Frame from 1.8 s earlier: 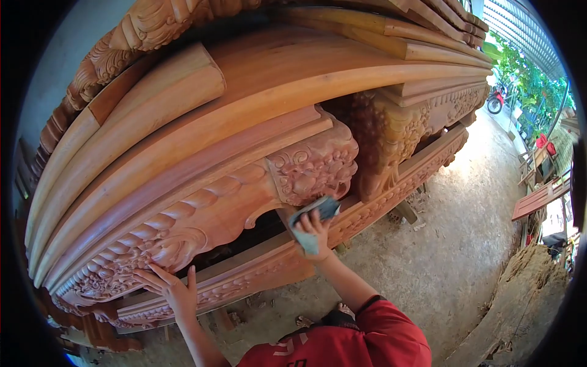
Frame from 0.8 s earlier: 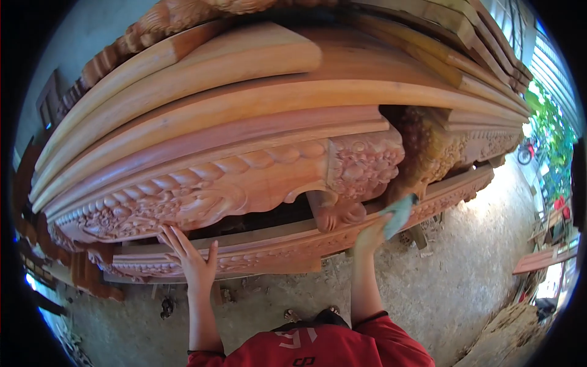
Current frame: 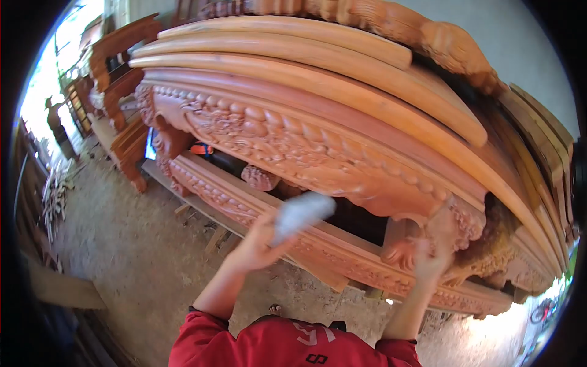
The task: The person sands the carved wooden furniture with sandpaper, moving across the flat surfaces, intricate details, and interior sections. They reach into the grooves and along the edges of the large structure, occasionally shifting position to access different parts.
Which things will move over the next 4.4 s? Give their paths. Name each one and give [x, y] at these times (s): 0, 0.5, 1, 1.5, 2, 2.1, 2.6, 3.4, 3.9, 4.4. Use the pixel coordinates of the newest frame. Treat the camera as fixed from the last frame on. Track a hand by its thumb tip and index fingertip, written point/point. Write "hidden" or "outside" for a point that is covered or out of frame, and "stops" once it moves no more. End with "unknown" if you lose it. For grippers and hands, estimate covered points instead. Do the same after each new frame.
folded blue sandpaper: [302, 215] [318, 166] [245, 122] [240, 123] [218, 108] [274, 119] [243, 95] [286, 144] [320, 179] [313, 180]
left hand: [294, 238]/[299, 227] [318, 178]/[316, 157] [271, 135]/[259, 125] [264, 136]/[260, 126] [244, 129]/[239, 116] [277, 144]/[274, 124] [243, 125]/[244, 118] [282, 158]/[286, 143] [304, 183]/[312, 173] [309, 190]/[316, 180]
right hand: [424, 237]/[428, 228] [472, 222]/[481, 211] [470, 231]/[482, 213] stops

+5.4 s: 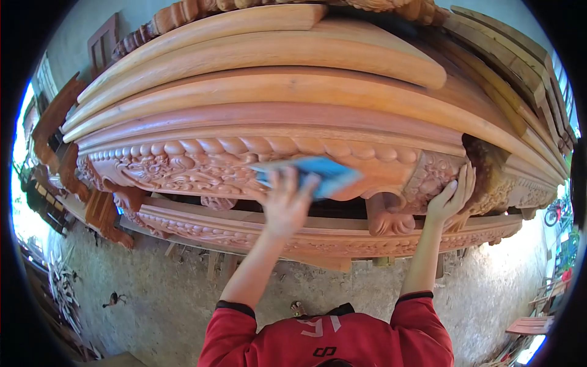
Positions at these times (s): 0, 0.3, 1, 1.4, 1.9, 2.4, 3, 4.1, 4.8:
folded blue sandpaper: [309, 176] [316, 165] [375, 191] [383, 189] [368, 226] [357, 295] [331, 210] [297, 222] [337, 216]
left hand: [306, 189]/[311, 174] [303, 181]/[313, 165] [358, 206]/[376, 194] [370, 206]/[389, 192] [356, 249]/[374, 236] [344, 302]/[347, 295] [222, 231]/[196, 206] [216, 227]/[196, 204] [212, 227]/[195, 202]
right hand: [456, 181]/[464, 165] [456, 180]/[464, 165] [457, 181]/[464, 167] [455, 182]/[463, 168] [449, 206]/[466, 188] [356, 304]/[348, 288] [320, 223]/[321, 213] [297, 238]/[295, 228] [330, 230]/[337, 225]

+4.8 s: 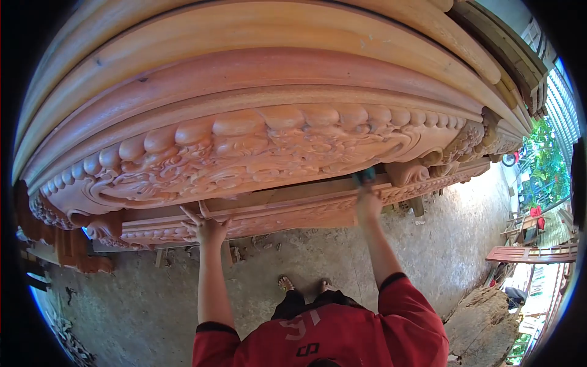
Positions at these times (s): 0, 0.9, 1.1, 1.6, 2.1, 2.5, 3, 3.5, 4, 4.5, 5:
folded blue sandpaper: [364, 175] [348, 179] [368, 175] [338, 181] [344, 180] [366, 177] [365, 174] [311, 242] [322, 198] [311, 192] [255, 203]
left hand: [230, 221]/[199, 198] [232, 223]/[196, 199] [233, 224]/[195, 199] [231, 228]/[190, 206] [231, 232]/[190, 208] [236, 227]/[193, 207] [227, 221]/[193, 202] [320, 249]/[313, 224] [327, 210]/[333, 194] [313, 208]/[310, 191] [265, 218]/[254, 201]
right hand: [362, 190]/[364, 184] [358, 198]/[353, 186] [367, 194]/[369, 181] [349, 199]/[344, 185] [356, 196]/[353, 182] [367, 193]/[364, 179] [371, 194]/[368, 180] [332, 242]/[318, 237] [363, 187]/[374, 171] stops

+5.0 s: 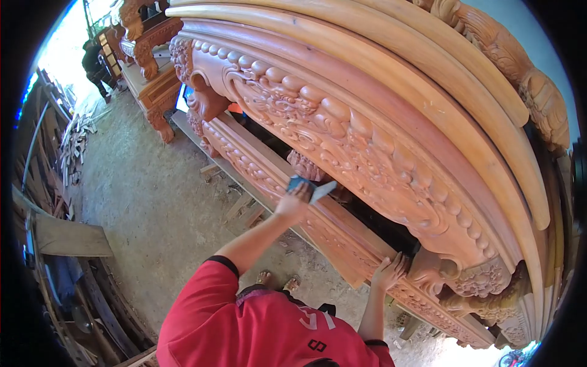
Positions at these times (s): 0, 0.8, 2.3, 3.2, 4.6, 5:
folded blue sandpaper: [308, 189] [249, 165] [257, 143] [241, 133] [316, 299] [399, 304]
left hand: [304, 204]/[309, 188] [254, 181]/[253, 167] [250, 153]/[258, 141] [237, 147]/[241, 131] [303, 291]/[309, 286] [327, 212]/[331, 203]
right hand: [389, 257]/[402, 252] [388, 256]/[402, 252] [385, 251]/[399, 251] [388, 252]/[400, 250] [318, 302]/[325, 296] [396, 304]/[395, 300]

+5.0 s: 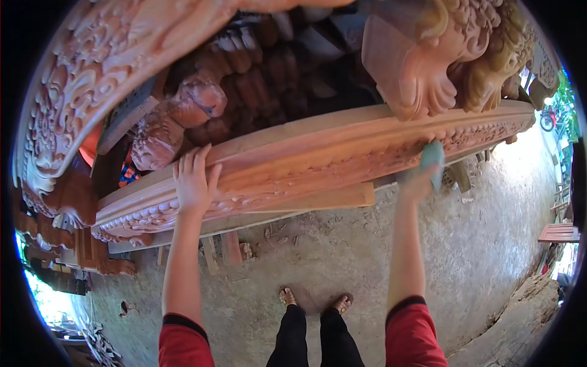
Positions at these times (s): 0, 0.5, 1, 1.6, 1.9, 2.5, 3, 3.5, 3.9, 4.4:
folded blue sandpaper: [432, 162] [403, 145] [392, 167] [389, 173] [374, 178] [411, 172] [310, 209] [312, 208] [307, 207] [290, 217]
left hand: [218, 165]/[211, 152] [218, 155]/[208, 146] [218, 157]/[208, 146] [221, 154]/[209, 145] [220, 154]/[209, 146] [220, 154]/[209, 145] [218, 153]/[209, 145] [218, 149]/[210, 143] stops
right hand: [430, 165]/[422, 164] [376, 143]/[390, 126] [370, 157]/[383, 150] [373, 171]/[390, 163] [360, 177]/[379, 168] [398, 165]/[400, 171] [305, 222]/[303, 205] [311, 221]/[312, 202] [295, 221]/[296, 204] [286, 236]/[281, 221]

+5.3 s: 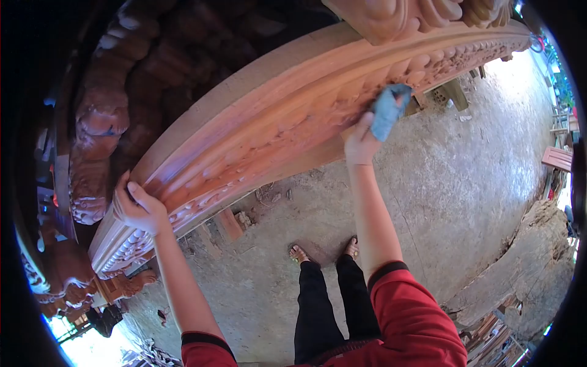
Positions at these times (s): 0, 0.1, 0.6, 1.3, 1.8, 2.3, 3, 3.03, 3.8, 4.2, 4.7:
folded blue sandpaper: [389, 110] [365, 120] [347, 126] [280, 142] [211, 227] [252, 284] [160, 233] [156, 239] [122, 256] [124, 262] [142, 250]
left hand: [129, 181]/[127, 172] [129, 182]/[126, 171] [130, 181]/[127, 171] [130, 183]/[123, 175] [138, 184]/[123, 178] [250, 299]/[266, 286] [169, 242]/[156, 235] [164, 245]/[151, 238] [127, 252]/[120, 248] [131, 251]/[122, 248] [150, 240]/[142, 234]
right hand: [365, 110]/[386, 94] [342, 122]/[362, 102] [322, 132]/[345, 108] [255, 162]/[265, 130] [221, 254]/[199, 243] [251, 278]/[253, 277] [154, 135]/[167, 91] [153, 136]/[166, 94] [162, 130]/[179, 100] [164, 129]/[182, 99] [161, 133]/[179, 102]

